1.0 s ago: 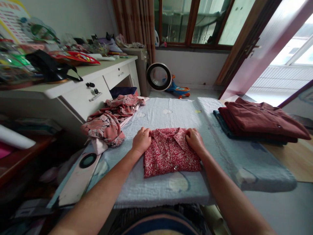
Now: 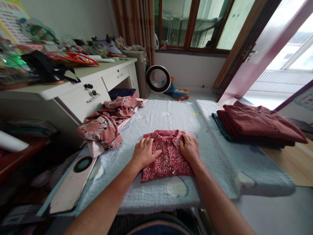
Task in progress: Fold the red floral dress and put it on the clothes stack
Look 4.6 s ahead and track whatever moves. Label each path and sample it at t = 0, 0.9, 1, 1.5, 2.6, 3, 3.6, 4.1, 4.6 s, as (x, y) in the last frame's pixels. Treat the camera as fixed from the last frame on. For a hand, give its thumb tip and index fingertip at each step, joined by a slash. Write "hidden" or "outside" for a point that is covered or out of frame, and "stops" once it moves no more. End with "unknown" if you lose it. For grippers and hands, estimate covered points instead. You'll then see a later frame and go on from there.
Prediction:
left hand: (158, 149)/(154, 140) (177, 156)/(177, 145) (175, 155)/(175, 144) (165, 150)/(163, 139) (143, 147)/(144, 152) (145, 159)/(142, 165) (147, 163)/(146, 167) (148, 155)/(148, 154) (151, 144)/(151, 144)
right hand: (181, 141)/(180, 136) (184, 141)/(182, 134) (186, 140)/(184, 133) (174, 144)/(171, 138) (164, 150)/(164, 140) stops

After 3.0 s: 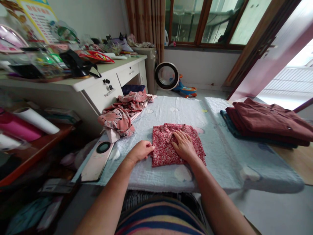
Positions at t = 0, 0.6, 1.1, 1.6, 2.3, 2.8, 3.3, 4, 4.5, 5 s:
left hand: (155, 147)/(152, 153) (157, 151)/(156, 154) (158, 144)/(158, 144) (161, 135)/(160, 136) (160, 131)/(163, 131) (160, 128)/(162, 129) (156, 124)/(157, 125) (168, 133)/(169, 130) (166, 133)/(166, 129) (166, 132)/(165, 128)

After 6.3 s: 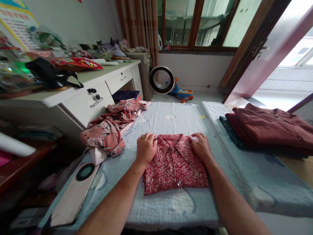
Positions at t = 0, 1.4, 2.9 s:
left hand: (156, 141)/(157, 138) (168, 155)/(166, 142) (158, 153)/(158, 153)
right hand: (194, 140)/(190, 137) (178, 149)/(181, 135) (192, 152)/(191, 151)

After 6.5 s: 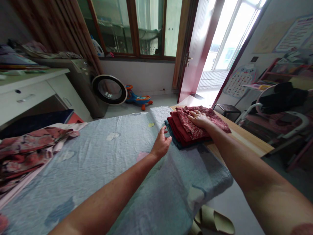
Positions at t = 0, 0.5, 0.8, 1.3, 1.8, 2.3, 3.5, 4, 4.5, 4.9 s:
pink large-flower print garment: (27, 151) (27, 151) (27, 151) (27, 151) (27, 151) (27, 151) outside (21, 191) (13, 202) (52, 194)
left hand: (170, 137)/(166, 127) (125, 176)/(126, 162) (104, 195)/(109, 182) (102, 197)/(106, 184) (101, 200)/(106, 186) (40, 202)/(32, 192) (90, 203)/(97, 190) (36, 209)/(49, 188) (66, 201)/(76, 192) (77, 202)/(78, 187)

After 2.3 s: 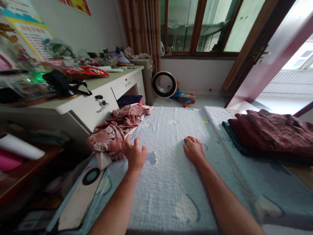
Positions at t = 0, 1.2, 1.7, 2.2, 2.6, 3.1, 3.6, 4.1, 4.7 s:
pink large-flower print garment: (115, 133) (137, 131) (140, 134) (150, 137) (159, 142) (156, 142) (159, 143) (160, 146) (164, 153)
left hand: (143, 145)/(140, 138) (170, 160)/(175, 154) (139, 148)/(143, 140) (158, 151)/(163, 149) (165, 155)/(166, 146) (148, 148)/(154, 142) (166, 157)/(169, 148) (152, 148)/(155, 141) (167, 163)/(169, 162)
right hand: (185, 145)/(184, 140) (185, 144)/(184, 140) (176, 152)/(171, 144) unknown

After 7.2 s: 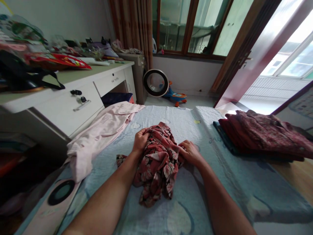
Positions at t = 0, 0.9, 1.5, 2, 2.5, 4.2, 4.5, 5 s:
left hand: (151, 133)/(153, 131) (150, 133)/(149, 135) (153, 139)/(154, 139) (138, 127)/(137, 125) (138, 134)/(137, 137) (148, 133)/(146, 129) (148, 130)/(149, 130) (141, 126)/(141, 126)
right hand: (178, 146)/(178, 149) (195, 137)/(193, 138) (186, 142)/(185, 143) (188, 140)/(188, 143) (183, 148)/(181, 147) (180, 139)/(177, 138) (179, 136)/(177, 133) (180, 134)/(178, 135)

